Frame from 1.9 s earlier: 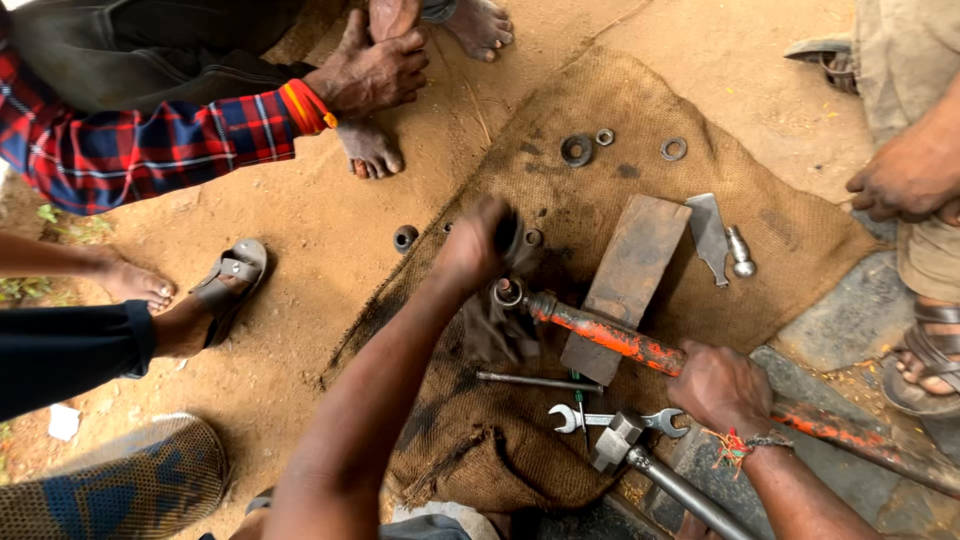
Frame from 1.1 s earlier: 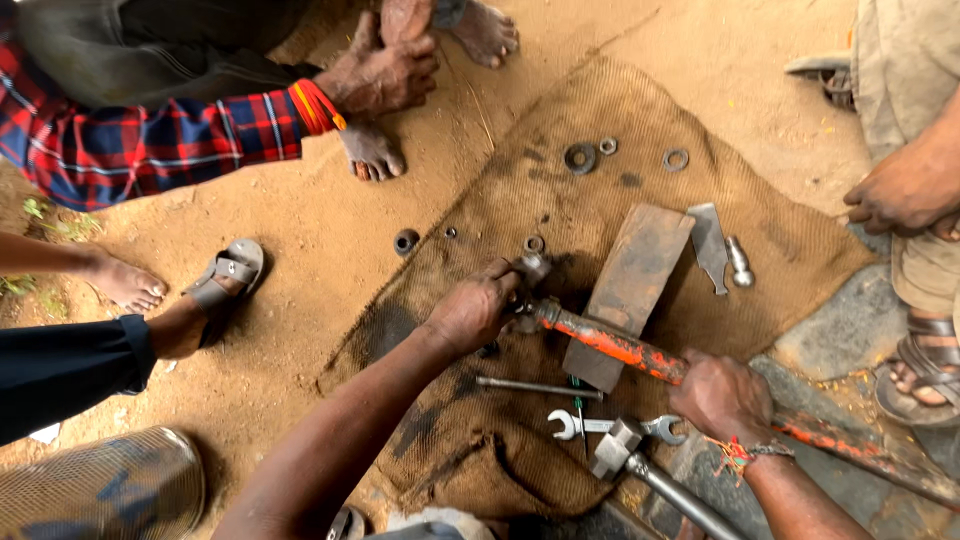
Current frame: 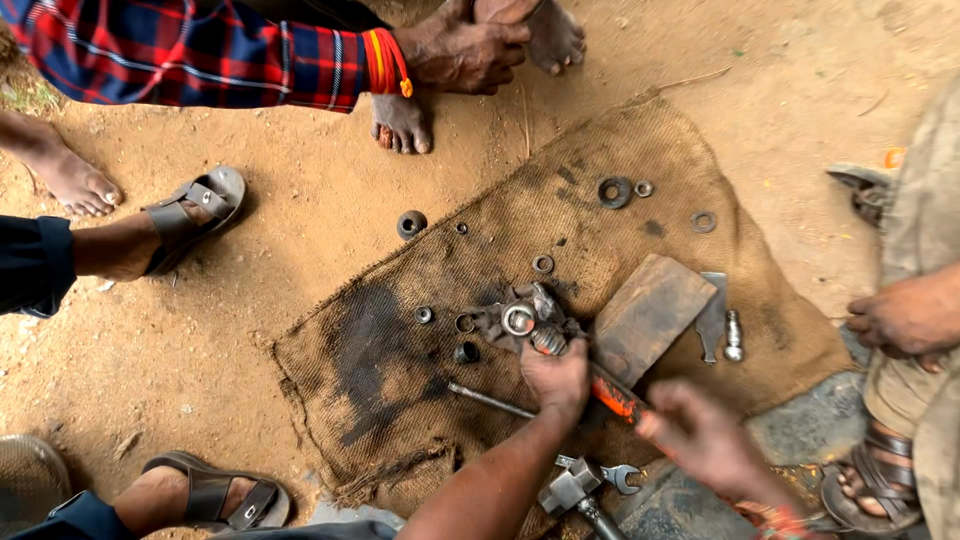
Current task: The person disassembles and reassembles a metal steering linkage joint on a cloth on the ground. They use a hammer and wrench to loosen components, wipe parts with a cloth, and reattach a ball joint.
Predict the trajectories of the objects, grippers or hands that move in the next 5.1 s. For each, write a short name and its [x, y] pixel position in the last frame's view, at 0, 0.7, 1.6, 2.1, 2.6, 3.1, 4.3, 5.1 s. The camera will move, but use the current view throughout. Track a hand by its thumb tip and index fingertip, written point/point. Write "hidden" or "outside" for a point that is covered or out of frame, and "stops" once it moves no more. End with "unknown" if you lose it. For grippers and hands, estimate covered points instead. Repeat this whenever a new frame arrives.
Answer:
long orange steering linkage rod with ball joint: [627, 407] [644, 419] [578, 400] [644, 418] [648, 429] [658, 426] [650, 426] [652, 420]
dirty grey rag: [513, 315] [513, 315] [513, 315] [513, 315] [513, 315] [513, 315] [526, 319] [495, 323]
left hand: [578, 338]/[559, 324] [577, 329]/[558, 322] [581, 332]/[547, 326] [574, 331]/[554, 327] [570, 328]/[549, 321] [537, 370]/[515, 351] [521, 338]/[562, 326] [486, 332]/[471, 319]
right hand: [646, 423]/[653, 396] [643, 202]/[579, 238] [504, 252]/[490, 232] [650, 441]/[668, 429] [646, 447]/[669, 424] [649, 444]/[671, 418] [647, 449]/[671, 421] [645, 441]/[669, 416]

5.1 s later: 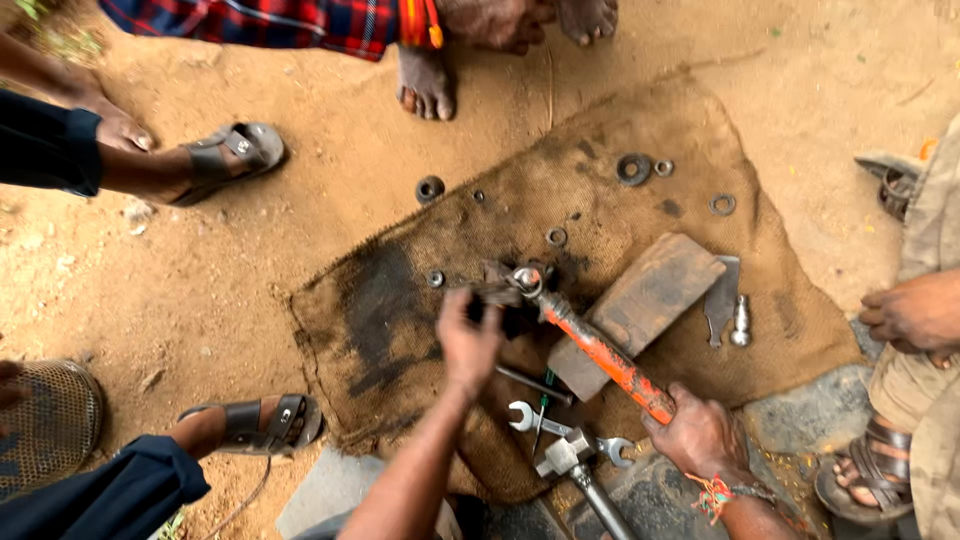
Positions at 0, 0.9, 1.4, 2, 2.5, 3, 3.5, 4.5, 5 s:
long orange steering linkage rod with ball joint: [651, 399] [650, 399] [651, 404] [654, 410] [655, 411] [668, 411] [766, 497] [728, 467] [728, 467]
dirty grey rag: [502, 300] [519, 361] [523, 385] [522, 353] [531, 389] [533, 375] [530, 529] [484, 406] [496, 313]
left hand: [493, 306]/[479, 293] [510, 323]/[489, 281] [543, 326]/[551, 276] [575, 416]/[537, 377] [507, 287]/[511, 281] [546, 277]/[537, 258] [584, 421]/[583, 298] outside/[367, 387] outside/[375, 429]
right hand: [644, 418]/[668, 396] [643, 416]/[671, 391] [643, 421]/[669, 399] [649, 429]/[676, 406] [648, 428]/[674, 405] [655, 427]/[682, 401] [644, 444]/[716, 401] [500, 451]/[496, 439] [550, 313]/[587, 282]

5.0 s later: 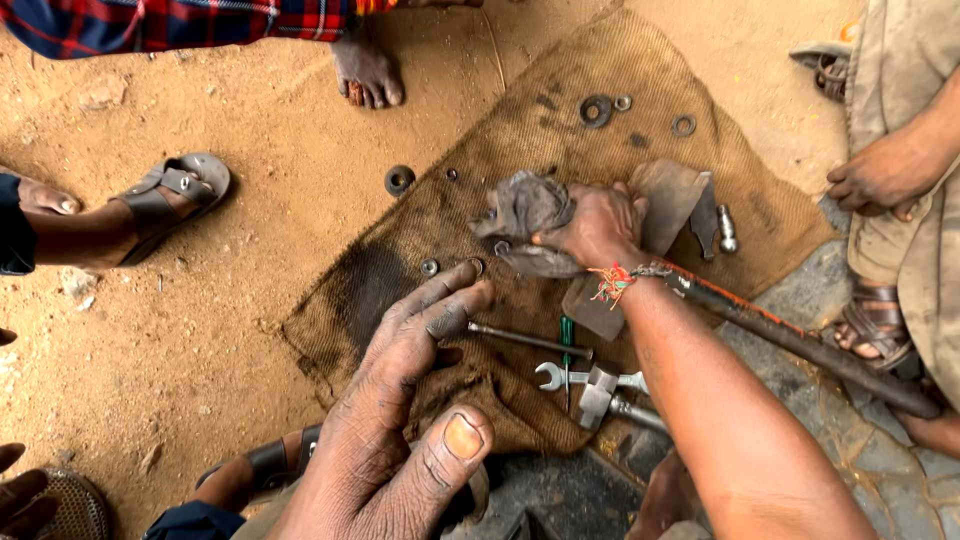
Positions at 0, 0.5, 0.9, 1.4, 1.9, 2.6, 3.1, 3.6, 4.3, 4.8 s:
long orange steering linkage rod with ball joint: [735, 310] [735, 310] [735, 310] [735, 310] [735, 310] [735, 310] [735, 310] [735, 310] [739, 344] [774, 341]
dirty grey rag: [525, 218] [503, 327] [492, 251] [493, 330] [523, 271] [547, 363] stops
left hand: [477, 427]/[484, 301] [439, 427]/[461, 291] [424, 463]/[473, 293] [388, 488]/[444, 296] [412, 514]/[464, 309] [473, 467]/[499, 297] [435, 374]/[468, 303] [533, 339]/[504, 266] [536, 343]/[486, 314] [536, 311]/[507, 275]
right hand: [544, 243]/[569, 206] [541, 303]/[534, 307] [505, 266]/[503, 251] [489, 321]/[492, 314] [511, 334]/[519, 309] [583, 375]/[582, 336] [701, 261]/[698, 270] [696, 256]/[717, 263] [686, 358]/[686, 326] [730, 356]/[743, 320]

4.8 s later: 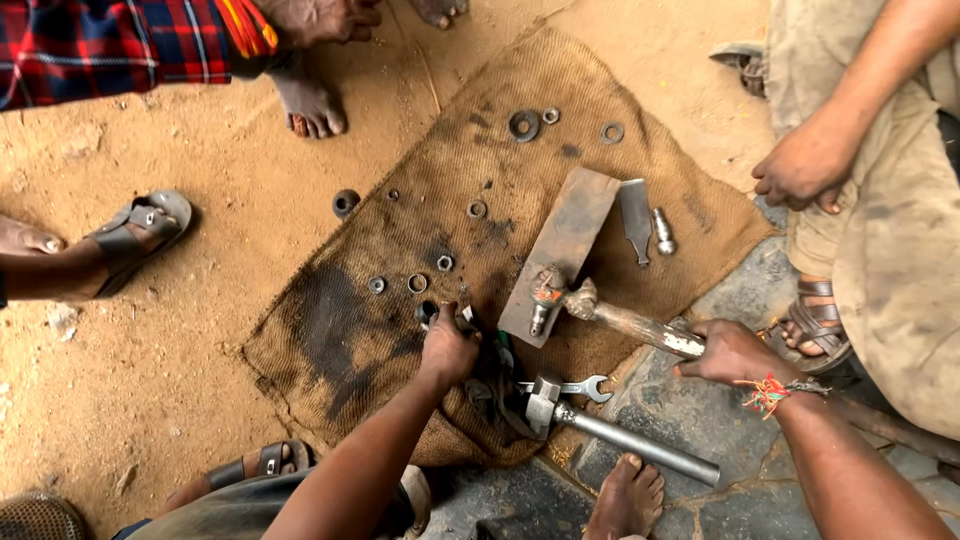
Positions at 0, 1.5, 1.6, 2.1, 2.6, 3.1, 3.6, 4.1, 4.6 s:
long orange steering linkage rod with ball joint: [720, 357] [764, 389] stops
steel-handled hammer: [607, 432] [627, 447] [619, 443] [622, 509] [628, 525] [645, 524] [617, 510] [601, 502] [604, 505]
flat steel chisel: [636, 219] [517, 269] [530, 273] [578, 251] [578, 257] [593, 280] [606, 287] [579, 271] [577, 278]
left hand: [478, 334]/[451, 299] [523, 281]/[533, 269] [543, 259]/[552, 240] [575, 279]/[586, 262] [585, 282]/[591, 275] [583, 291]/[583, 298] [580, 303]/[618, 290] [564, 283]/[577, 274] [578, 296]/[581, 298]
right hand: [674, 374]/[692, 336] [605, 439]/[604, 415] [602, 445]/[600, 434] [588, 486]/[592, 477] [599, 495]/[601, 518] [648, 496]/[619, 510] [664, 479]/[648, 496] [599, 507]/[594, 533] [609, 502]/[602, 531]

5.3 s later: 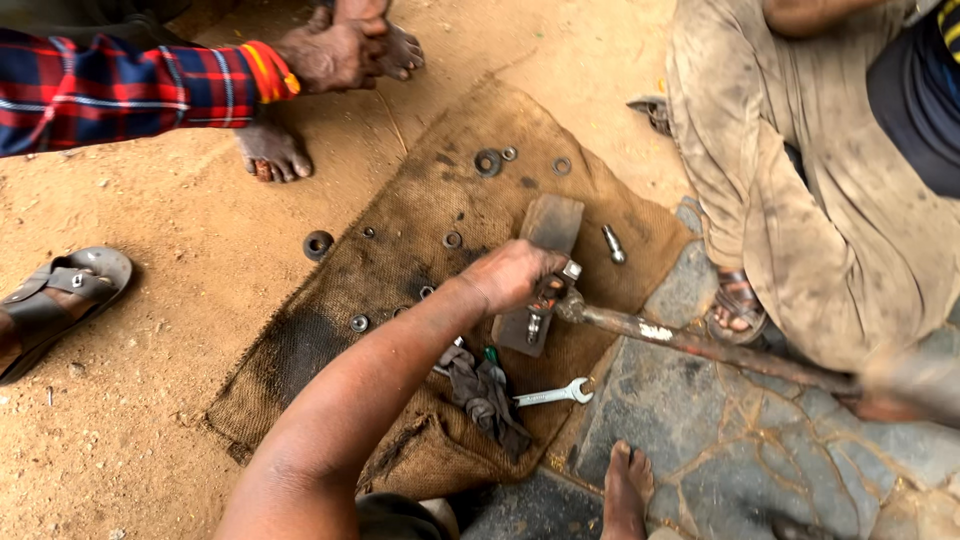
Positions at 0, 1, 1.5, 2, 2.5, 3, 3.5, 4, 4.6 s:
steel-handled hammer: [918, 382] [629, 458] [651, 438] [784, 401] outside [650, 435] [629, 438] [915, 487] [606, 467]
flat steel chisel: [559, 282] [554, 267] [558, 270] [564, 269] [573, 280] [534, 244] [554, 273] [587, 287] [553, 262]
left hand: [549, 294]/[565, 282] [555, 272]/[563, 268] [550, 275]/[561, 275] [557, 279]/[562, 279] [561, 286]/[577, 280] [538, 262]/[546, 267] [553, 280]/[558, 283] [550, 278]/[588, 273] [529, 269]/[543, 261]
right hand: [593, 443]/[598, 458] [629, 460]/[623, 494] [652, 441]/[639, 471] [805, 432]/[743, 435] [631, 441]/[651, 453] [647, 440]/[639, 468] [628, 445]/[625, 475] [727, 381]/[695, 402] [601, 461]/[602, 486]

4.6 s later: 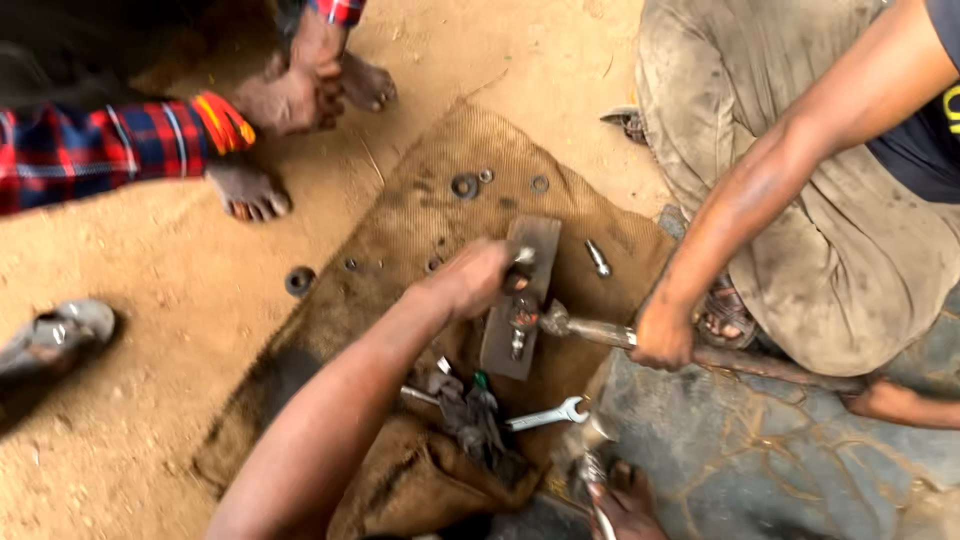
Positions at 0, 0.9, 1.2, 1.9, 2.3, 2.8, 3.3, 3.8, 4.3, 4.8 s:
long orange steering linkage rod with ball joint: [693, 354] [693, 354] [693, 354] [693, 354] [693, 354] [693, 354] [693, 354] [641, 319] [629, 326] [629, 326]
steel-handled hammer: [594, 472] [728, 405] [765, 406] [575, 443] [554, 487] [570, 457] [535, 475] stops
silver open-ended wrench: [546, 417] [546, 417] [546, 417] [546, 417] [546, 417] [546, 417] [546, 417] [546, 417] [530, 399] [545, 414]
flat steel chisel: [521, 270] [560, 279] [545, 285] [530, 283] [521, 282] [512, 270] [410, 285] [381, 307] stops
left hand: [499, 278]/[513, 269] [518, 275]/[532, 279] [500, 286]/[512, 286] [488, 302]/[494, 294] [517, 294]/[525, 282] [500, 284]/[514, 273] [404, 306]/[402, 283] [457, 331]/[454, 289] [461, 333]/[462, 286] [466, 333]/[451, 318]
right hand: [590, 466]/[592, 491] [723, 401]/[699, 411] [746, 414]/[720, 408] [595, 444]/[611, 448] [550, 479]/[560, 483] [560, 475]/[564, 463] [569, 414]/[588, 395] [587, 312]/[581, 310] [568, 411]/[549, 388] [568, 442]/[564, 423]

